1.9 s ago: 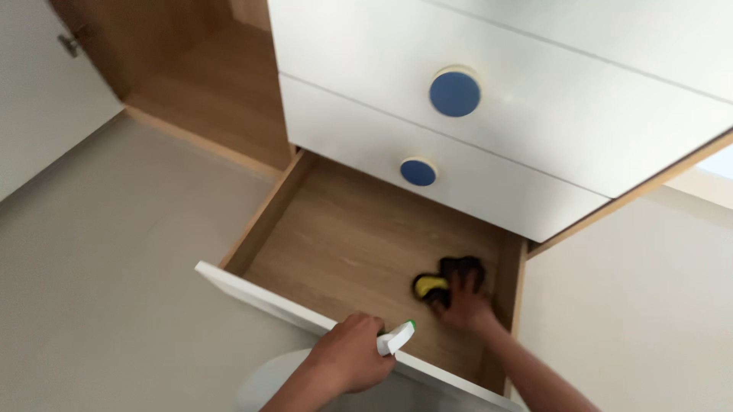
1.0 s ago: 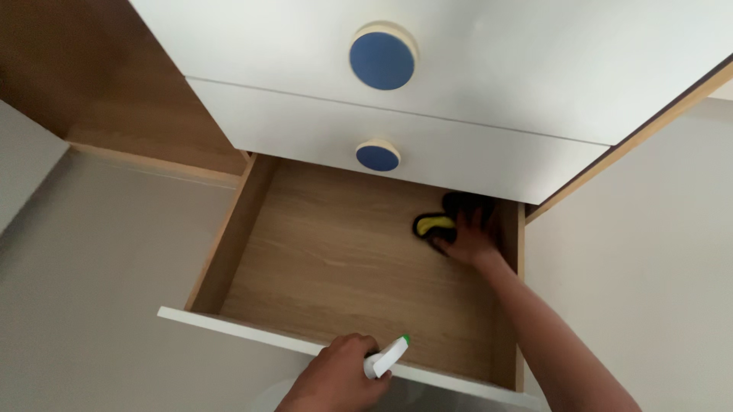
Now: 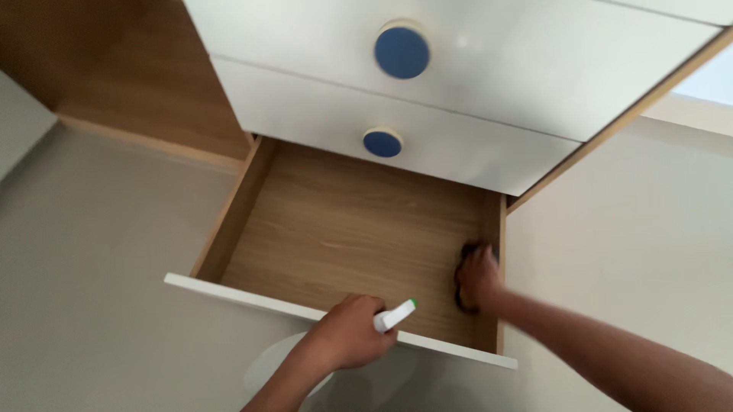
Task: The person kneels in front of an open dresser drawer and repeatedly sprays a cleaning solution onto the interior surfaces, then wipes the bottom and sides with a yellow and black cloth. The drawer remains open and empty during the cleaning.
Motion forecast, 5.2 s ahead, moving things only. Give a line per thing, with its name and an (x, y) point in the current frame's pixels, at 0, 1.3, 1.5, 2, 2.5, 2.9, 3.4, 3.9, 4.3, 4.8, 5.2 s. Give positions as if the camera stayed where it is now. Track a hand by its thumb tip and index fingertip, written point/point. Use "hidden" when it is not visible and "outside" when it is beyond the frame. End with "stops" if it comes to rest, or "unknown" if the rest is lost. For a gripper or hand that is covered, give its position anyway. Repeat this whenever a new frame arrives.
white spray bottle with green nozzle: (386, 320) (392, 323) (390, 324) (402, 326) (407, 327) (397, 326) (421, 330) (374, 329) (392, 354) (438, 362) (369, 319)
yellow and black cloth: (466, 275) (486, 239) (490, 216) (487, 267) (481, 278) (489, 234) (521, 305) (506, 251) (504, 274) (512, 288) (451, 338)
left hand: (390, 334)/(383, 329) (394, 338)/(388, 329) (395, 338)/(387, 329) (399, 342)/(393, 335) (408, 343)/(399, 334) (401, 341)/(394, 332) (424, 346)/(416, 334) (382, 345)/(372, 336) (393, 368)/(387, 359) (425, 378)/(422, 371) (368, 340)/(362, 320)
right hand: (471, 288)/(470, 266) (491, 261)/(494, 229) (489, 233)/(495, 204) (489, 291)/(487, 264) (491, 302)/(487, 269) (494, 248)/(500, 222) (518, 306)/(499, 311) (500, 250)/(485, 259) (501, 269)/(499, 287) (521, 300)/(520, 300) (469, 357)/(454, 316)

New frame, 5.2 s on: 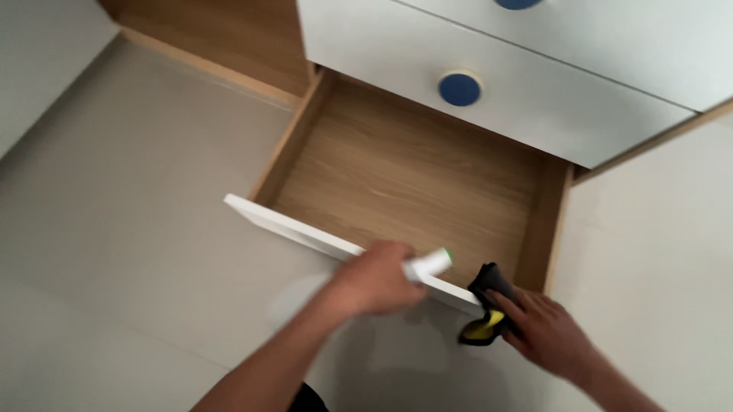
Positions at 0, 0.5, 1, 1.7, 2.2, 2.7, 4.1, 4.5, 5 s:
white spray bottle with green nozzle: (417, 269) (268, 211) (293, 213) (342, 217) (338, 206) (348, 211) (356, 276) (331, 259) (333, 252)
yellow and black cloth: (488, 306) (338, 227) (341, 231) (434, 269) (309, 189) (475, 291) (455, 250) (447, 249) (424, 256)
left hand: (415, 288)/(408, 269) (287, 217)/(281, 215) (306, 222)/(300, 211) (348, 230)/(342, 224) (348, 218)/(343, 208) (357, 228)/(353, 217) (353, 291)/(341, 285) (333, 277)/(316, 268) (328, 262)/(314, 259)
right hand: (504, 327)/(495, 285) (348, 244)/(344, 221) (347, 253)/(324, 232) (456, 294)/(427, 260) (328, 221)/(325, 206) (487, 300)/(478, 285) (468, 267)/(455, 236) (457, 266)/(443, 236) (433, 271)/(414, 248)

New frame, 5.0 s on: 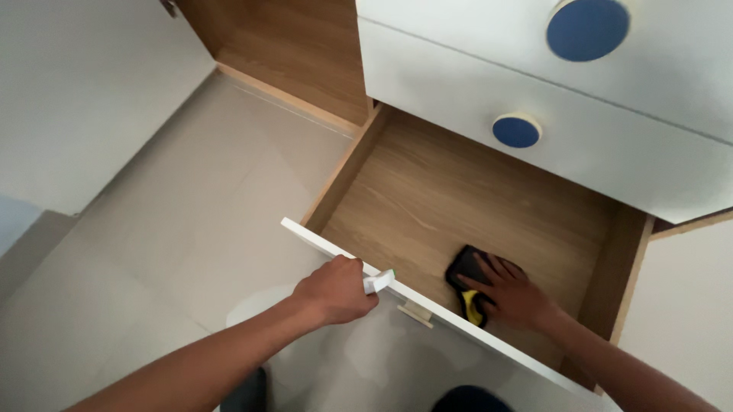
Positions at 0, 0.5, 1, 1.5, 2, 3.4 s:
white spray bottle with green nozzle: (372, 284) (324, 231) (315, 237) (329, 220) (357, 207) (372, 173)
yellow and black cloth: (470, 284) (370, 230) (457, 255) (432, 238) (385, 218) (471, 221)
left hand: (367, 295)/(354, 290) (341, 241)/(328, 232) (323, 252)/(320, 236) (345, 241)/(345, 226) (367, 228)/(351, 222) (365, 180)/(364, 177)
right hand: (478, 301)/(458, 275) (380, 257)/(369, 237) (457, 285)/(441, 252) (431, 263)/(424, 232) (392, 238)/(384, 212) (458, 244)/(471, 208)

